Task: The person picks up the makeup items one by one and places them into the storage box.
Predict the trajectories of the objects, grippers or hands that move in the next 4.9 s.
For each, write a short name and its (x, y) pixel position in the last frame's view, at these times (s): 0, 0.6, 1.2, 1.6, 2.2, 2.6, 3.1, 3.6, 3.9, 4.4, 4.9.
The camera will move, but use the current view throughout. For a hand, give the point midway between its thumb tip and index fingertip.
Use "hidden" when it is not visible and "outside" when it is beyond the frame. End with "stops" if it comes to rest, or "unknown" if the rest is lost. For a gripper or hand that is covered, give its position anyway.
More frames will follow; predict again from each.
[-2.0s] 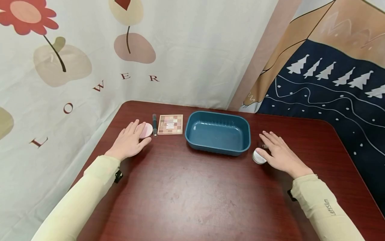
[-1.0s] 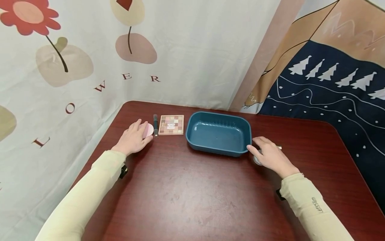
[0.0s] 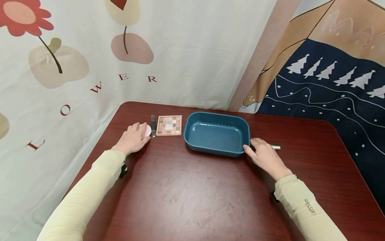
round pink powder puff: (143, 131) (143, 131) (140, 129) (144, 127) (148, 125) (153, 123) (160, 121) (166, 121) (169, 121) (176, 122) (182, 125)
teal plastic storage box: (217, 135) (217, 135) (217, 134) (212, 141) (216, 135) stops
left hand: (141, 130) (140, 129) (137, 127) (141, 125) (145, 122) (150, 121) (157, 119) (163, 119) (166, 119) (173, 121) (180, 123)

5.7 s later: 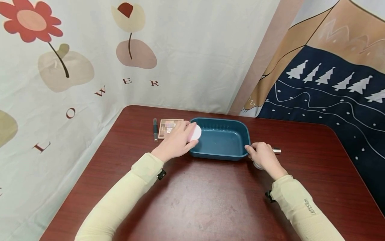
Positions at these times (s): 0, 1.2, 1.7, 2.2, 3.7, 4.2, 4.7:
round pink powder puff: (193, 133) (201, 141) (202, 144) stops
left hand: (191, 133) (200, 143) (200, 144) (199, 145) (193, 131) (184, 128) (177, 128)

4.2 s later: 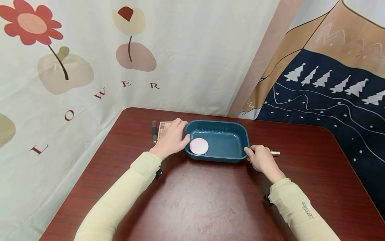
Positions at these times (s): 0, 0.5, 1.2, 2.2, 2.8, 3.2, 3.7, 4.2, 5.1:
slim dark makeup brush with clear cap: (155, 132) (155, 132) (155, 132) (155, 132) (155, 131) (155, 131) (155, 131) (154, 130) (155, 124)
left hand: (183, 130) (176, 130) (166, 131) (153, 131) (150, 133) (149, 132) (147, 133) (145, 132) (145, 128)

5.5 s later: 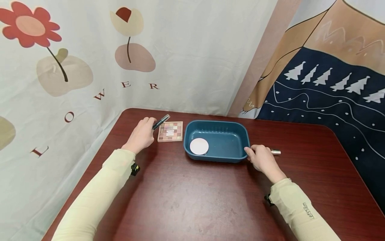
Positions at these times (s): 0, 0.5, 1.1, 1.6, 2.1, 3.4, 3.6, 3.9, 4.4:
slim dark makeup brush with clear cap: (160, 122) (169, 121) (178, 122) (184, 123) (195, 126) (207, 133) (207, 133) stops
left hand: (148, 126) (155, 125) (164, 124) (172, 125) (182, 127) (195, 133) stops

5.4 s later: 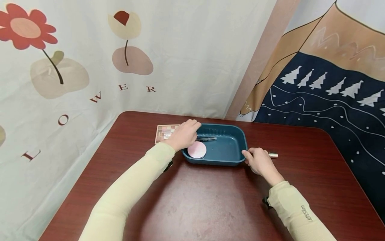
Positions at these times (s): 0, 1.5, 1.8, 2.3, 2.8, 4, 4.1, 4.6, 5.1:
left hand: (193, 130) (179, 126) (173, 127) (169, 130) (170, 134) (170, 134) (170, 134) (168, 133) (165, 130)

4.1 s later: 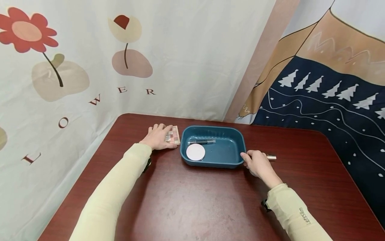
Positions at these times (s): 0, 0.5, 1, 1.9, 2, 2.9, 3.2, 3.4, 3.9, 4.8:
square eyeshadow palette: (167, 137) (166, 137) (164, 135) (167, 129) (167, 128) (177, 128) (183, 129) (186, 130) (192, 133) (209, 141)
left hand: (169, 136) (167, 135) (165, 132) (168, 127) (168, 127) (178, 128) (183, 128) (186, 129) (193, 132) (211, 140)

